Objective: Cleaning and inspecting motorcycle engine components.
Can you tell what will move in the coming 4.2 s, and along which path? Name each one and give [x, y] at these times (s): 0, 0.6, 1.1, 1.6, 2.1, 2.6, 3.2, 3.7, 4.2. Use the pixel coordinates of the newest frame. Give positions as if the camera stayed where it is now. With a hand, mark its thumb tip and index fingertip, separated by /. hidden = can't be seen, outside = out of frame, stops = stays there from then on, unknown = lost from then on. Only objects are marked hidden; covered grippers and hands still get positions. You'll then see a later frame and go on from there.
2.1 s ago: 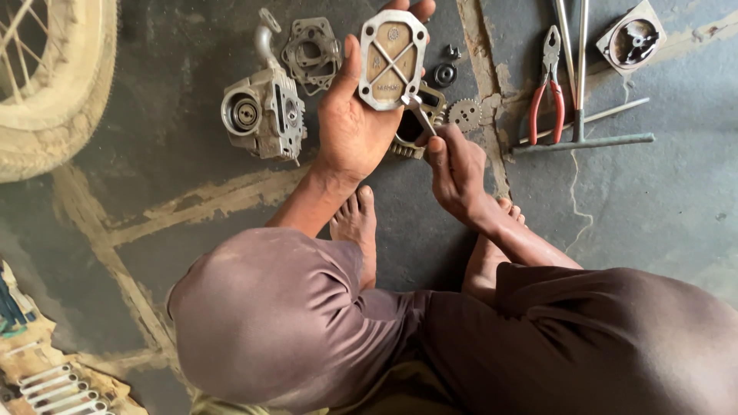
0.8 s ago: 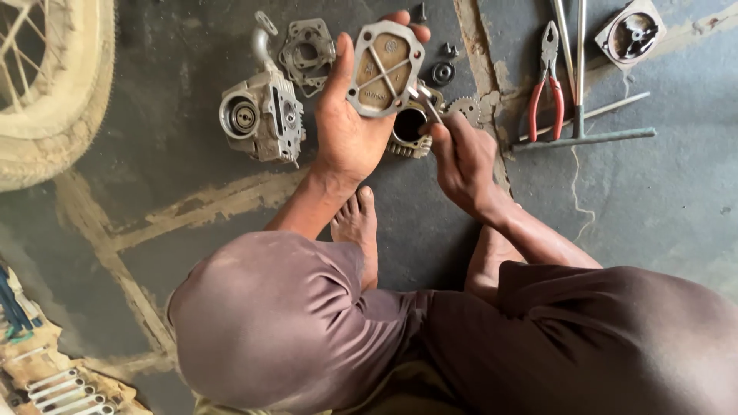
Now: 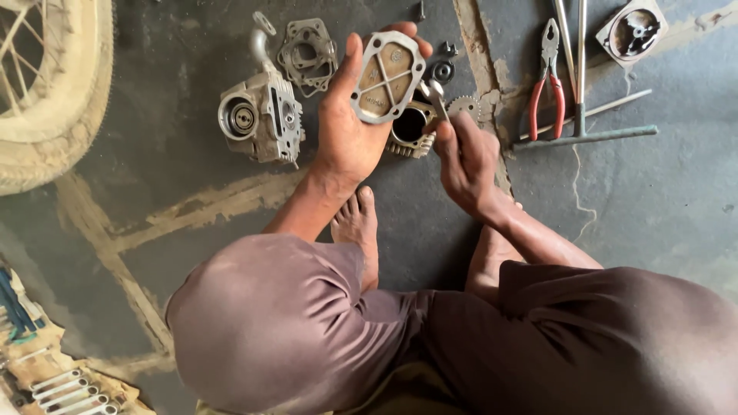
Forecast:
metal engine cover with X-shaped ribs: [387, 78] [388, 72] [401, 62] [403, 61] [414, 59] [411, 64] [407, 78] [384, 91] [386, 87]
small open-ended wrench: [441, 108] [430, 140] [436, 130] [434, 123] [430, 121] [438, 115] [446, 122] [434, 138] [433, 137]
left hand: [346, 41]/[407, 37] [347, 43]/[404, 38] [356, 49]/[409, 27] [350, 48]/[404, 29] [366, 48]/[400, 28] [368, 57]/[398, 27] [365, 58]/[394, 39] [350, 57]/[371, 51] [346, 52]/[375, 57]
right hand: [441, 122]/[434, 132] [430, 150]/[422, 145] [441, 144]/[434, 141] [435, 138]/[433, 149] [431, 136]/[434, 145] [437, 128]/[440, 137] [444, 135]/[439, 142] [431, 151]/[426, 151] [434, 148]/[429, 146]

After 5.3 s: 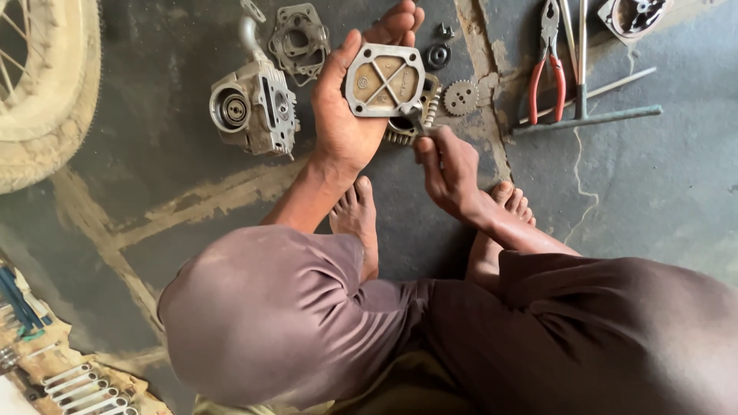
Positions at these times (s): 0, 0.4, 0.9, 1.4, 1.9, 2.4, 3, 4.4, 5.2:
small open-ended wrench: [421, 127] [420, 120] [436, 131] [421, 121] [436, 100] [448, 121] [458, 115] [454, 107] [426, 137]
left hand: [349, 43]/[401, 35] [347, 40]/[399, 33] [343, 34]/[393, 24] [341, 38]/[396, 33] [355, 44]/[401, 50] [341, 36]/[395, 42] [346, 48]/[396, 41] [338, 53]/[387, 44] [338, 50]/[388, 34]
right hand: [423, 139]/[422, 144] [423, 134]/[427, 142] [434, 142]/[430, 145] [420, 128]/[421, 133] [438, 111]/[434, 116] [447, 135]/[444, 134] [458, 126]/[451, 126] [454, 121]/[446, 129] [429, 143]/[430, 153]

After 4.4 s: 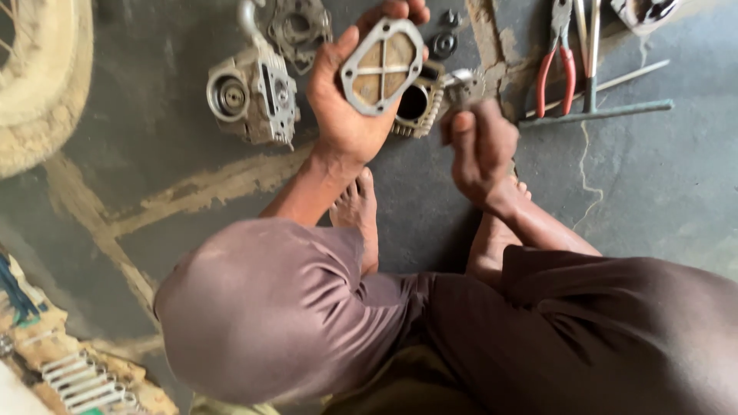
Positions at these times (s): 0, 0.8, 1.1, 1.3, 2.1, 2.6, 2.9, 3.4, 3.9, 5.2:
metal engine cover with X-shaped ribs: [382, 67] [384, 66] [388, 59] [393, 59] [398, 59] [400, 54] [396, 52] [388, 51] [394, 54] [404, 71]
small open-ended wrench: [464, 98] [433, 129] [423, 124] [421, 117] [419, 123] [450, 99] [427, 101] [480, 104] [427, 112] [439, 113]
left hand: [345, 37]/[397, 29] [345, 34]/[398, 18] [342, 27]/[399, 16] [350, 28]/[413, 13] [359, 24]/[412, 15] [358, 23]/[411, 15] [355, 24]/[411, 10] [327, 21]/outside [345, 21]/outside [363, 18]/[431, 23]
right hand: [463, 113]/[454, 120] [436, 135]/[436, 145] [425, 135]/[431, 140] [423, 128]/[433, 133] [419, 134]/[427, 147] [447, 111]/[435, 113] [428, 115]/[422, 119] [494, 118]/[477, 114] [431, 145]/[438, 150] [447, 135]/[455, 155]

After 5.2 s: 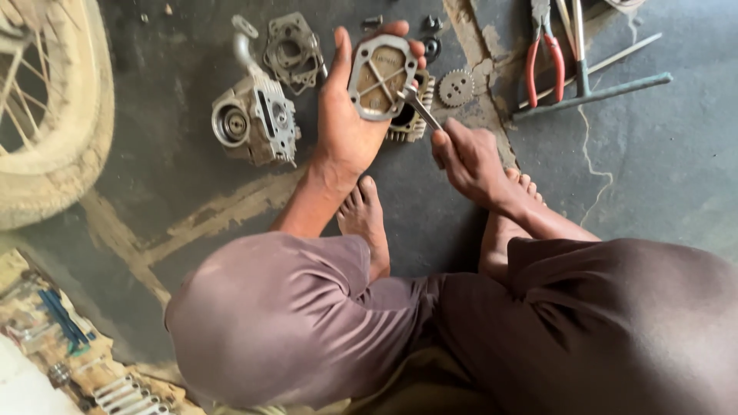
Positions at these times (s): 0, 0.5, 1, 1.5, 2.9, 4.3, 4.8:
small open-ended wrench: [426, 113] [428, 118] [426, 120] [439, 117] [414, 129] [417, 139] [427, 127]
left hand: [336, 33]/[401, 29] [337, 34]/[390, 18] [346, 55]/[372, 20] [326, 45]/[365, 26] [331, 54]/[372, 46] [330, 50]/[371, 29] [337, 58]/[381, 27]
right hand: [435, 134]/[447, 152] [435, 138]/[446, 155] [432, 139]/[444, 158] [437, 140]/[437, 153] [423, 145]/[436, 159] [420, 155]/[433, 166] [429, 144]/[443, 158]

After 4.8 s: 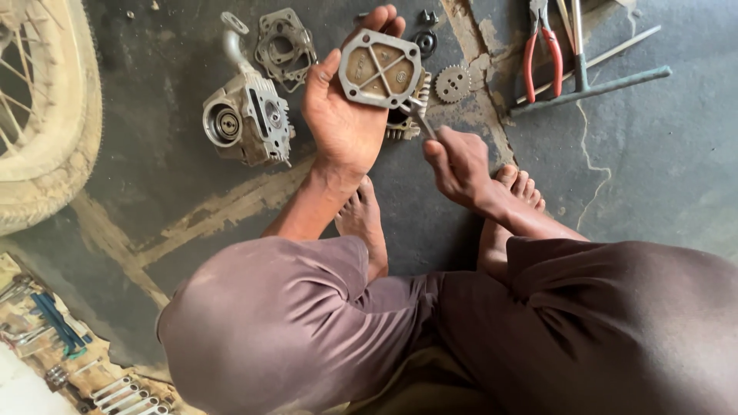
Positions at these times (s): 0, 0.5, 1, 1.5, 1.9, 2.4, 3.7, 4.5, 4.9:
metal engine cover with X-shaped ribs: [379, 69] [386, 67] [383, 67] [385, 70] [389, 74] [389, 77] [385, 74] [371, 56] [357, 60]
small open-ended wrench: [424, 124] [408, 121] [419, 114] [432, 102] [438, 100] [435, 112] [483, 116] [500, 78] [500, 78]
left hand: [332, 54]/[377, 22] [339, 59]/[383, 25] [335, 54]/[380, 23] [341, 48]/[380, 30] [345, 39]/[387, 29] [346, 37]/[392, 28] [339, 36]/[387, 33] [316, 35]/[367, 22] [298, 35]/[348, 21]
right hand: [427, 142]/[442, 156] [416, 139]/[434, 150] [427, 131]/[447, 144] [440, 114]/[460, 131] [447, 118]/[455, 136] [444, 126]/[462, 139] [480, 134]/[486, 147] [481, 139]/[505, 110] [448, 108]/[460, 79]

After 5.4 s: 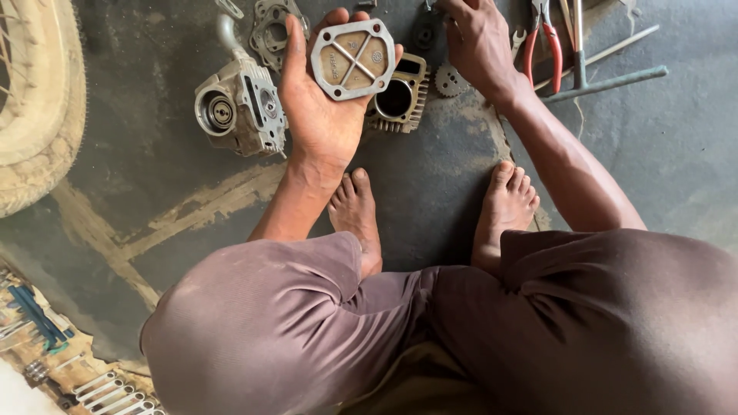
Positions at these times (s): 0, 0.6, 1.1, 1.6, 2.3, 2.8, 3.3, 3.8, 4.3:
metal engine cover with X-shaped ribs: [353, 60] [330, 55] [344, 62] [353, 75] [354, 74] [358, 75] [355, 75] [354, 89] [359, 87]
small dark metal piece: hidden [449, 58] [381, 115] [382, 100] [397, 105] [393, 89] [384, 102] [390, 99] [393, 93]
left hand: [286, 29]/[341, 18] [252, 31]/[331, 9] [295, 37]/[344, 23] [334, 68]/[354, 59] [333, 73]/[344, 65] [342, 64]/[342, 58] [340, 68]/[333, 58] [336, 71]/[336, 55] [349, 69]/[352, 57]
right hand: [450, 24]/outside [458, 41]/[460, 36] [391, 117]/[395, 104] [390, 109]/[393, 89] [403, 111]/[405, 99] [400, 94]/[405, 81] [394, 108]/[390, 106] [398, 100]/[395, 99] [402, 95]/[401, 78]

